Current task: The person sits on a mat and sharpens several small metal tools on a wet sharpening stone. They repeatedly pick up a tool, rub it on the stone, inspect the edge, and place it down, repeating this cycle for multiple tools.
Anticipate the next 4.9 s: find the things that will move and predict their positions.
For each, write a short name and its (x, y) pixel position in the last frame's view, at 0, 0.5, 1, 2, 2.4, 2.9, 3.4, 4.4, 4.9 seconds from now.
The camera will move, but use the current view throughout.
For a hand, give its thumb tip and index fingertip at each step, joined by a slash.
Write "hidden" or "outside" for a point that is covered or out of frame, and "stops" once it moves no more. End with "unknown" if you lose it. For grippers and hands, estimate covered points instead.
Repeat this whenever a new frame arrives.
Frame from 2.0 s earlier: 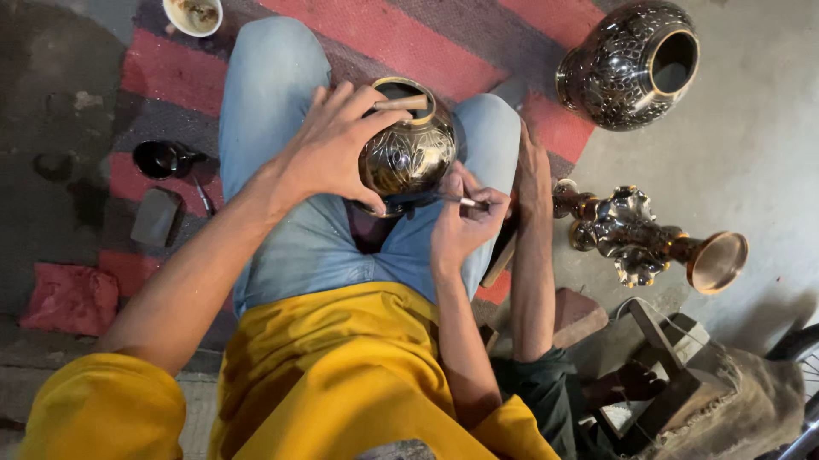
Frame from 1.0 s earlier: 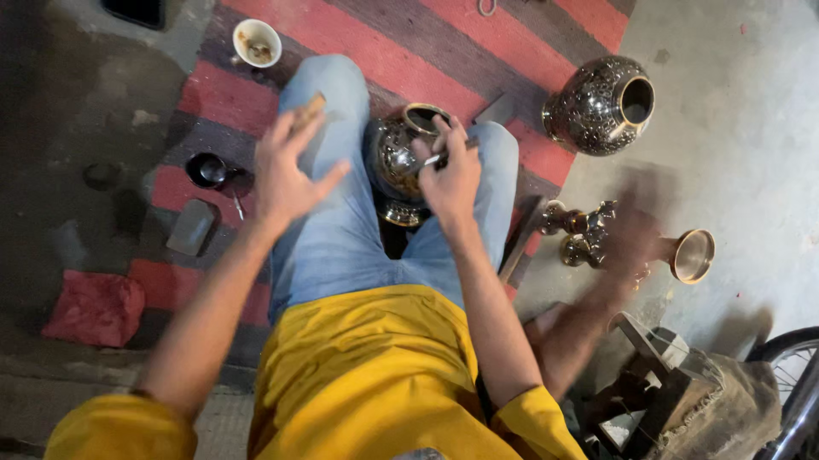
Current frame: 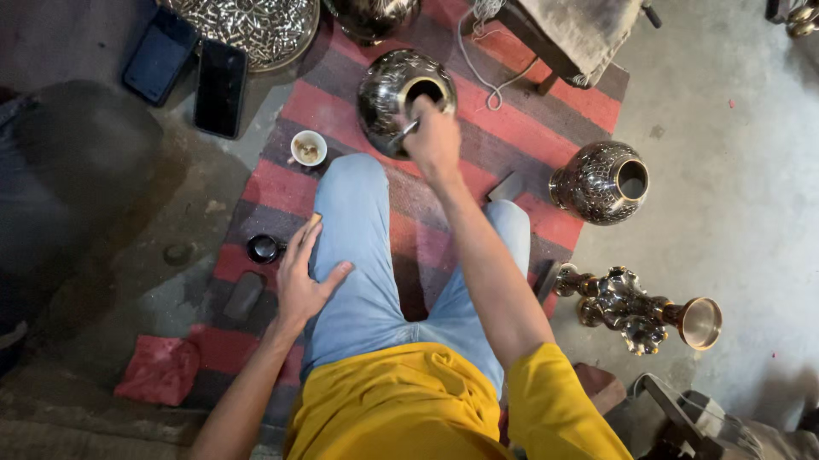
wooden-handled engraving tool: (312, 225) (320, 218) (369, 192) hidden hidden hidden hidden (419, 159) (419, 159)
small dark steel chisel: (408, 129) (499, 269) (500, 266) (501, 262) (503, 243) (504, 237) (492, 267) (491, 280) (491, 280)
grey sharpening stone: (507, 188) (507, 188) (507, 188) (507, 188) (497, 201) (472, 195) (471, 191) (469, 201) (493, 177)
clear plastic bottle: hidden hidden hidden hidden hidden hidden hidden (623, 124) (629, 159)
left hand: (349, 265)/(318, 224) (338, 250)/(324, 222) (368, 222)/(368, 201) (434, 193)/(455, 168) (467, 226)/(504, 185) (463, 221)/(472, 168) (422, 201)/(431, 166) (453, 233)/(461, 180) (487, 222)/(494, 171)
right hand: (391, 110)/(414, 112) (493, 254)/(506, 240) (594, 324)/(583, 326) (489, 263)/(491, 270) (489, 249)/(493, 262) (489, 242)/(494, 233) (472, 267)/(480, 265) (587, 78)/(594, 91) (572, 196)/(618, 173)

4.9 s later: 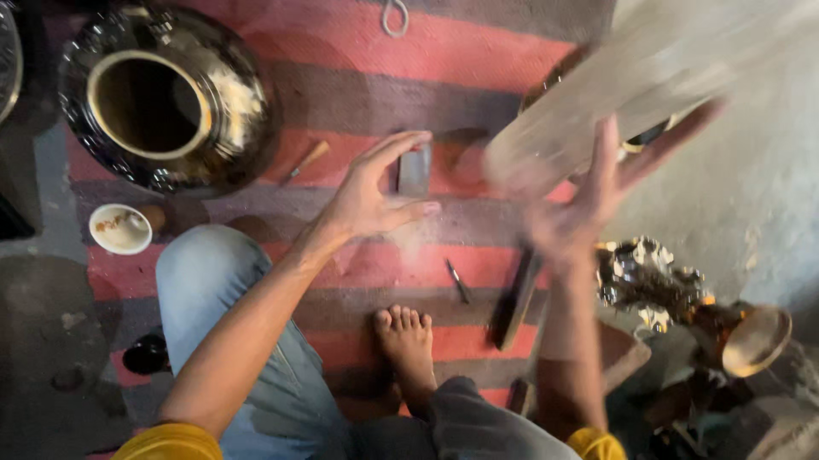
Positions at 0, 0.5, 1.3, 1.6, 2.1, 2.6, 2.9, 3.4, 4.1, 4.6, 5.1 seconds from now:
clear plastic bottle: (627, 96) (465, 220) (497, 221) (490, 191) (506, 181) (510, 187) (509, 194) (508, 207) (500, 200) (473, 196) (697, 237)
left hand: (430, 217)/(423, 138) (450, 269)/(449, 198) (430, 242)/(439, 178) (402, 205)/(409, 112) (408, 203)/(413, 121) (409, 201)/(410, 124) (409, 202)/(410, 125) (407, 201)/(409, 126) (406, 202)/(407, 124) (401, 204)/(405, 116) (437, 142)/(409, 77)
right hand: (538, 169)/(606, 134) (446, 261)/(487, 206) (486, 265)/(511, 209) (491, 226)/(519, 175) (507, 214)/(512, 165) (512, 221)/(508, 169) (509, 226)/(503, 176) (501, 236)/(500, 185) (489, 227)/(493, 176) (475, 236)/(502, 185) (430, 314)/(450, 273)

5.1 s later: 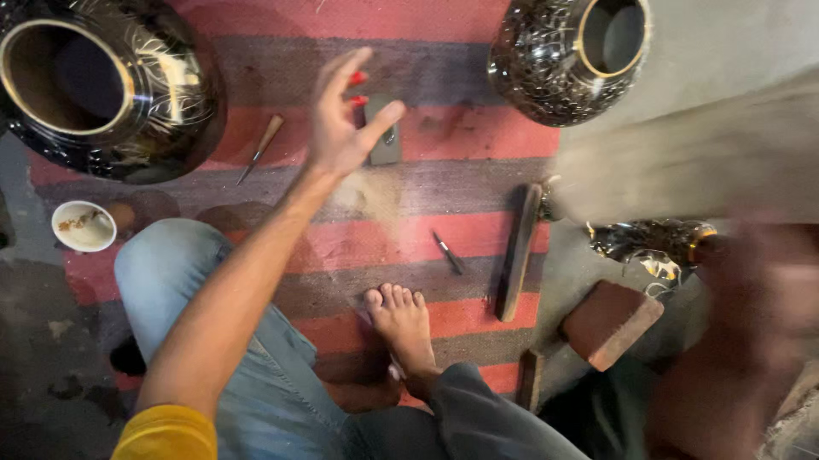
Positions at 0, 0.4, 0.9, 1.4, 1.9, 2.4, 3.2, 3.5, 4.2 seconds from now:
smaller black engraved vase: (567, 56) (568, 43) outside stops
clear plastic bottle: (685, 160) outside (751, 129) (729, 129) stops
left hand: (405, 107)/(368, 43) (571, 79)/(477, 54) outside (416, 137)/(414, 59) (381, 176)/(368, 95) (379, 182)/(366, 106) (384, 180)/(373, 107) (387, 181)/(372, 107) (387, 174)/(376, 102)
right hand: (415, 285)/(430, 239) (732, 138)/(795, 97) (704, 132)/(797, 106) (735, 178)/(760, 168) (629, 303)/(646, 303) (378, 211)/(392, 153) (372, 215)/(390, 152) (376, 216)/(396, 152) (364, 174)/(386, 109)

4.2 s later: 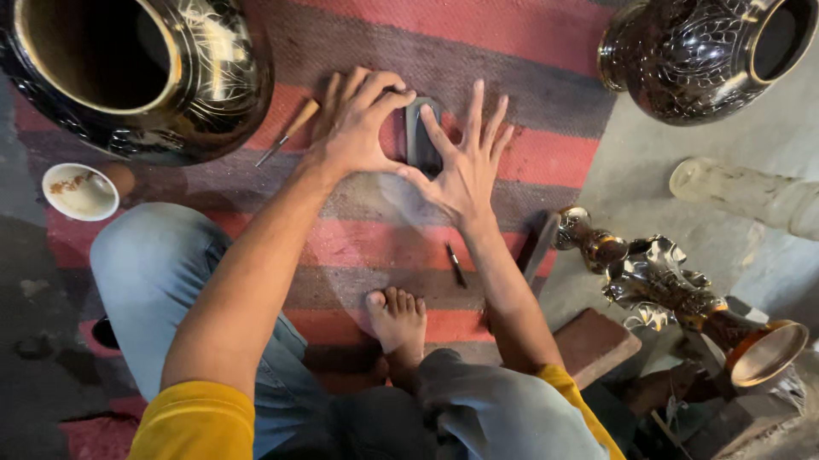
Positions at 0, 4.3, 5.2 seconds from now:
small dark steel chisel: (456, 264) (456, 264) (469, 319)
left hand: (407, 171)/(412, 95) outside/(532, 446) (480, 314)/(495, 283)
right hand: (388, 171)/(421, 106) (434, 328)/(434, 312) (475, 329)/(464, 291)

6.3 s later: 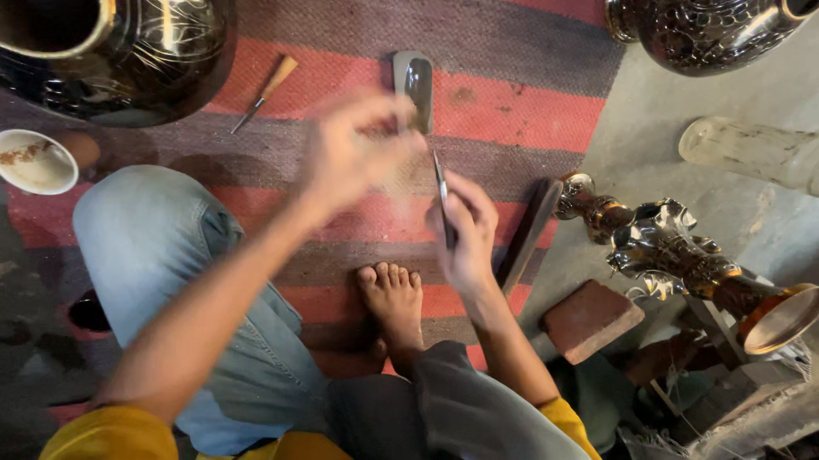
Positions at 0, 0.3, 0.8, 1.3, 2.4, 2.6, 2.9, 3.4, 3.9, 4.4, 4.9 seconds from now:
small dark steel chisel: (443, 194) (448, 170) (438, 149) (440, 147) (455, 146) (454, 177) (456, 155) (456, 175) (457, 179) (456, 178) (451, 172)
left hand: (419, 147)/(409, 113) (401, 134)/(406, 52) (403, 137)/(409, 56) (402, 142)/(411, 65) stops
right hand: (452, 202)/(445, 174) (447, 172)/(446, 155) (443, 170)/(439, 149) (442, 154)/(439, 139) (448, 134)/(446, 119) (446, 147)/(448, 151) (448, 140)/(446, 125) (449, 145)/(447, 135) (449, 151)/(448, 148) (448, 153)/(449, 149) (444, 143)/(440, 129)

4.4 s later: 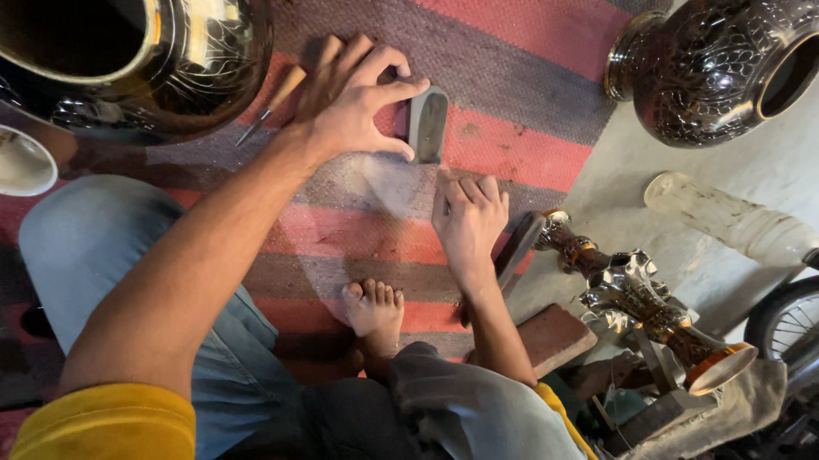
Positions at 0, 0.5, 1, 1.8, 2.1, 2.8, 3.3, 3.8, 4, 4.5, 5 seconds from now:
small dark steel chisel: (445, 199) (440, 193) (440, 183) (447, 200) (454, 163) (450, 199) (448, 199) (445, 194) (450, 166) (450, 171) (445, 177)
right hand: (442, 177)/(444, 174) (440, 167)/(438, 154) (438, 158)/(439, 151) (444, 172)/(443, 169) (452, 150)/(451, 136) (445, 172)/(446, 171) (443, 170)/(444, 167) (443, 167)/(443, 156) (446, 153)/(447, 138) (446, 154)/(445, 143) (441, 159)/(442, 148)

